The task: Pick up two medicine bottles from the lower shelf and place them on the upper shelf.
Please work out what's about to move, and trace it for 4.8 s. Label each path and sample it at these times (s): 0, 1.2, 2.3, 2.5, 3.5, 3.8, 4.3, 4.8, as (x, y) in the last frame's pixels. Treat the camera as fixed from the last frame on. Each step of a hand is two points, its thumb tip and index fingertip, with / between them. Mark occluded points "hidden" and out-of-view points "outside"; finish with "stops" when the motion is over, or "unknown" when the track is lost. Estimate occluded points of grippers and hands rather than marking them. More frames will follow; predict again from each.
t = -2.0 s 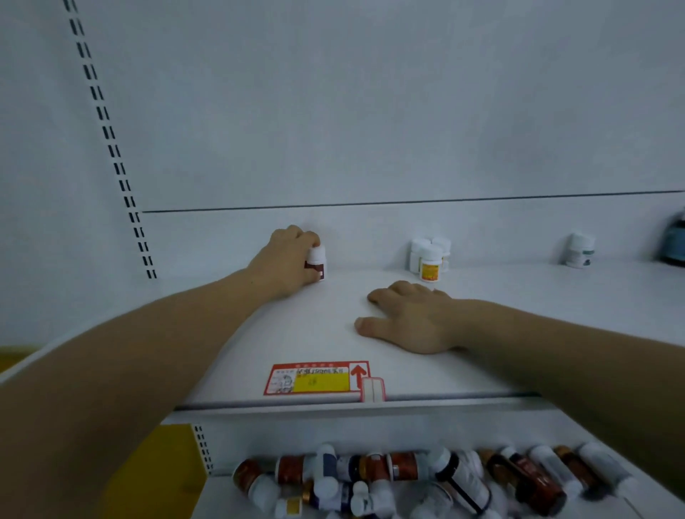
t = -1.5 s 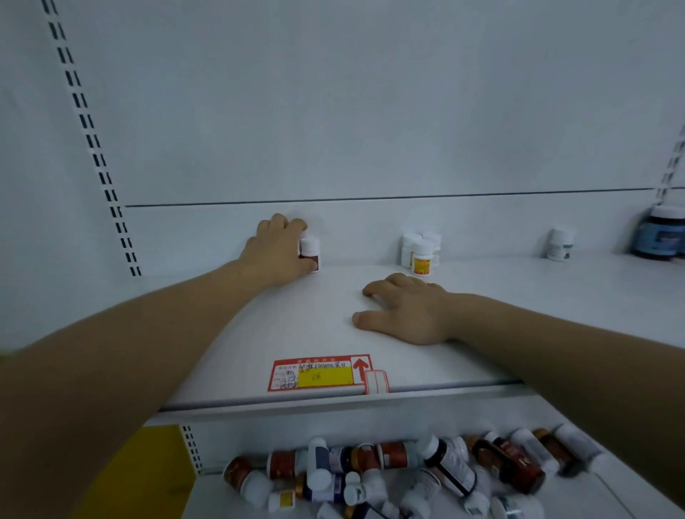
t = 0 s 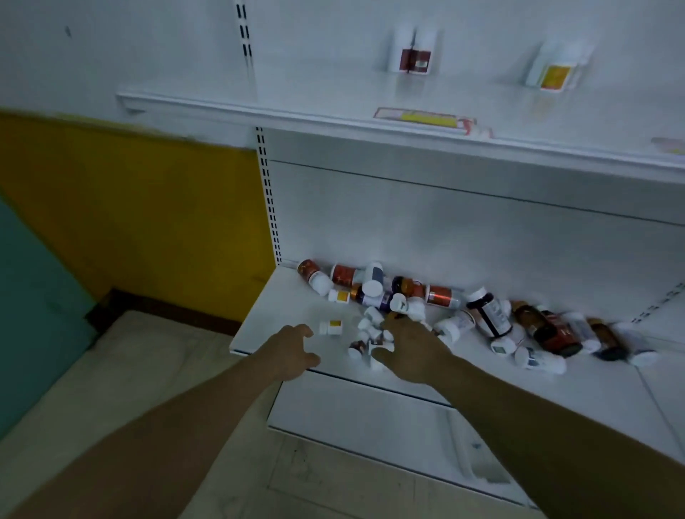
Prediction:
small white bottle with yellow label: (331, 327) (296, 255) (390, 69) (373, 62) (528, 80) (614, 81) (610, 74) (605, 70)
small white bottle with maroon label: (358, 348) (364, 274) (435, 64) (427, 63) (419, 52) stops
left hand: (322, 357)/(310, 329) (292, 252)/(303, 226) (384, 65)/(396, 38) (384, 66)/(389, 19) (529, 98)/(558, 44) (616, 101)/(635, 46) (575, 110)/(527, 91) (577, 111)/(530, 90)
right hand: (369, 348)/(378, 327) (338, 284)/(356, 255) (423, 78)/(425, 30) (424, 66)/(431, 24) (587, 102)/(597, 111) (648, 108)/(647, 89) (615, 77)/(615, 43) (596, 80)/(611, 43)

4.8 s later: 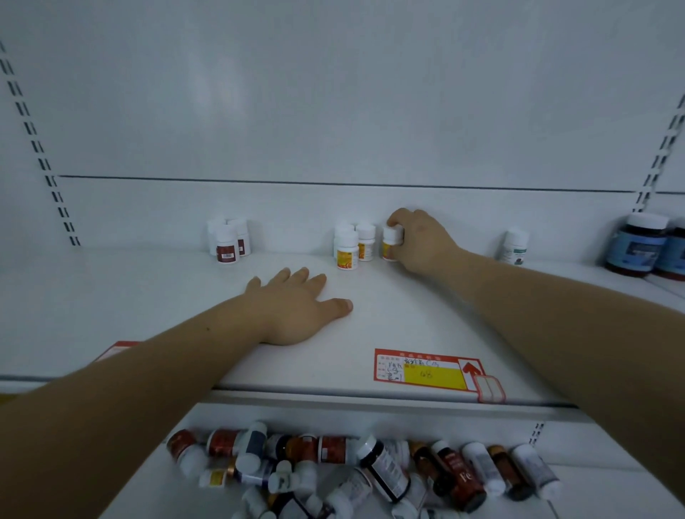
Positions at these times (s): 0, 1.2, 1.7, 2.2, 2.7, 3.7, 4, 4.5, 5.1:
large white bottle with red heartbeat label: (186, 452) (186, 452) (186, 452) (186, 452) (191, 459) outside outside hidden outside
white bottle with blue and gold label: (252, 447) (252, 447) (252, 447) (252, 447) (246, 437) outside outside hidden hidden
left hand: (347, 300)/(324, 272) (220, 347)/(209, 293) outside outside/(124, 487) (174, 474)/(194, 436) outside unknown
right hand: (385, 253)/(391, 223) (248, 284)/(268, 241) outside (184, 496)/(216, 457) (229, 457)/(244, 436) outside unknown

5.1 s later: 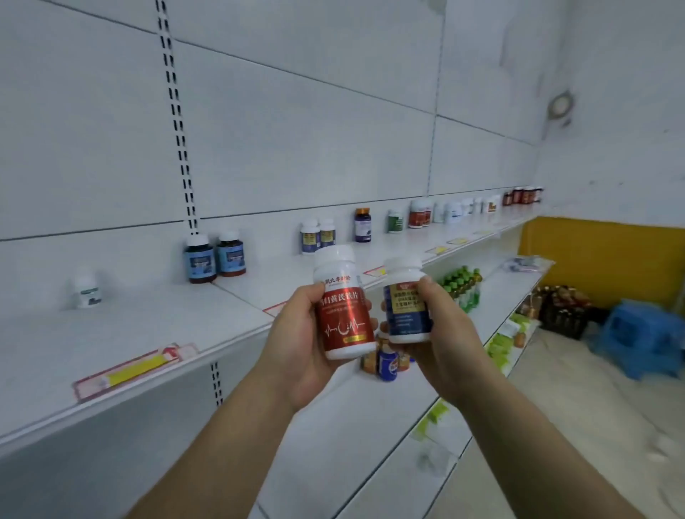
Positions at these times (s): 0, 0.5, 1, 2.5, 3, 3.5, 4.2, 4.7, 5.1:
large white bottle with red heartbeat label: (342, 303) (382, 254) (335, 254) (387, 218) (452, 210) (435, 214) (429, 214) stops
white bottle with blue and gold label: (408, 301) (419, 243) (367, 241) (323, 240) stops
left hand: (328, 289)/(355, 289) (382, 240)/(383, 240) (340, 246)/(333, 241) (398, 228)/(376, 207) (461, 220)/(445, 208) (444, 221)/(426, 208) (448, 224)/(429, 216) (477, 284)/(447, 276) (477, 463)/(429, 472)
right hand: (414, 277)/(389, 284) (427, 227)/(412, 234) (374, 223)/(354, 233) (398, 241)/(384, 221) (460, 223)/(451, 216) (453, 228)/(439, 226) (453, 226)/(441, 223) (451, 259)/(421, 247) (438, 425)/(393, 413)

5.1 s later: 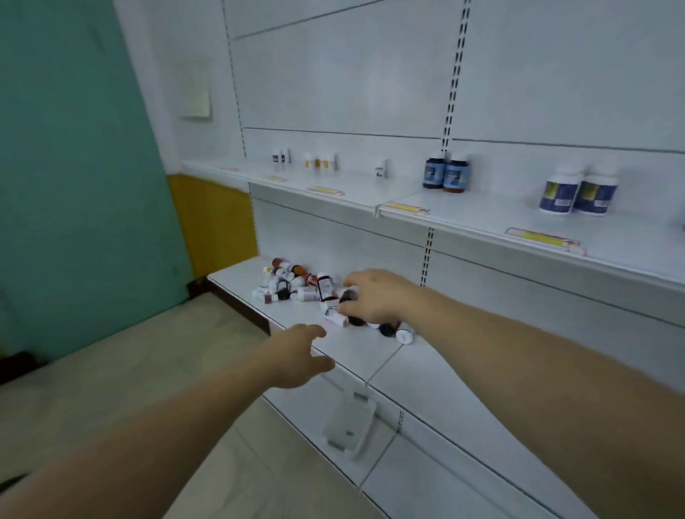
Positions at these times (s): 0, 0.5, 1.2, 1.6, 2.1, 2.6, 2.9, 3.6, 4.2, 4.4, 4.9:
dark bottle with red Fe label: hidden (347, 290) (357, 297) (361, 301) (362, 302) (343, 274) (359, 275) outside hidden hidden hidden
white bottle with grey print: (406, 333) (406, 333) (406, 333) (406, 333) (411, 332) (385, 313) (418, 319) hidden hidden hidden hidden
left hand: (337, 359)/(327, 328) (316, 314)/(310, 303) (365, 317)/(371, 303) (363, 315)/(363, 304) (362, 308)/(361, 297) (330, 279)/(355, 285) (351, 275)/(372, 286) outside unknown
right hand: (338, 305)/(347, 287) (348, 300)/(358, 298) (376, 320)/(388, 311) (376, 324)/(387, 323) (397, 330)/(407, 331) (384, 307)/(376, 302) (401, 306)/(407, 306) unknown

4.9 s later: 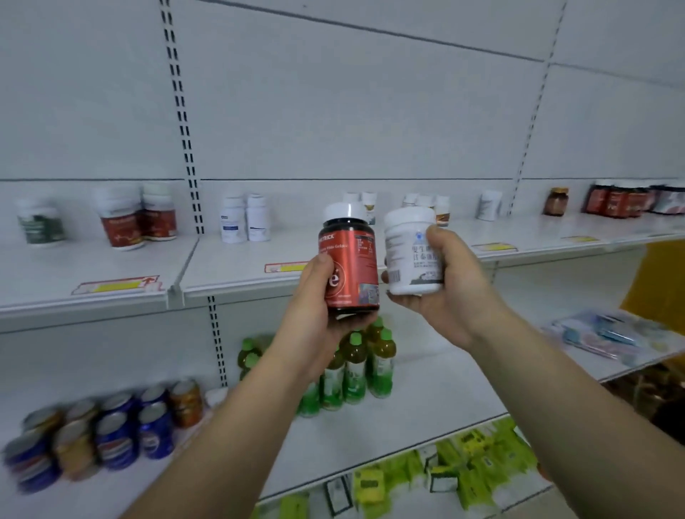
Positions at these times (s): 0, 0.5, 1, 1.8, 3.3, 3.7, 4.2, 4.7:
dark bottle with red Fe label: (348, 259) (551, 216) (586, 199) (529, 208) (665, 204) (655, 202) (669, 205) hidden
white bottle with grey print: (413, 251) (600, 229) (623, 206) (515, 206) (509, 204) stops
left hand: (328, 253)/(346, 258) (545, 213)/(541, 211) (583, 198)/(580, 201) (530, 221)/(508, 199) (667, 215)/(644, 196) (656, 212)/(632, 196) (672, 208)/(638, 195) (642, 305)/(597, 282)
right hand: (421, 231)/(395, 236) (609, 214)/(589, 218) (627, 193)/(609, 196) (514, 207)/(510, 199) (667, 217)/(647, 215) (659, 220)/(640, 216) (670, 180)/(656, 167) (614, 257)/(564, 230)

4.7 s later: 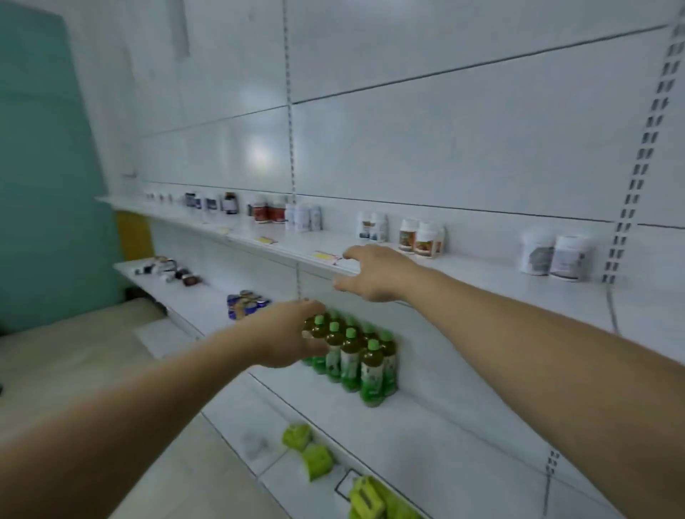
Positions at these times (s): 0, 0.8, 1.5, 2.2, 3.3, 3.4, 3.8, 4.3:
purple bottle with orange cap: hidden hidden hidden (147, 267) (147, 267) (147, 267) (148, 268) (141, 250)
dark bottle with pink label and white cap: hidden hidden (168, 265) (168, 265) (167, 262) (166, 261) (160, 260) (150, 248)
left hand: (334, 344)/(331, 305) (179, 285)/(176, 271) (125, 264)/(126, 258) (120, 262)/(122, 260) (153, 263)/(160, 259) (154, 262)/(160, 256) (145, 269)/(156, 267) (140, 246)/(144, 249)
right hand: (330, 280)/(342, 250) (180, 263)/(189, 254) (136, 251)/(147, 247) (140, 253)/(148, 256) (163, 263)/(175, 260) (161, 262)/(173, 259) (153, 262)/(166, 259) (147, 247)/(154, 247)

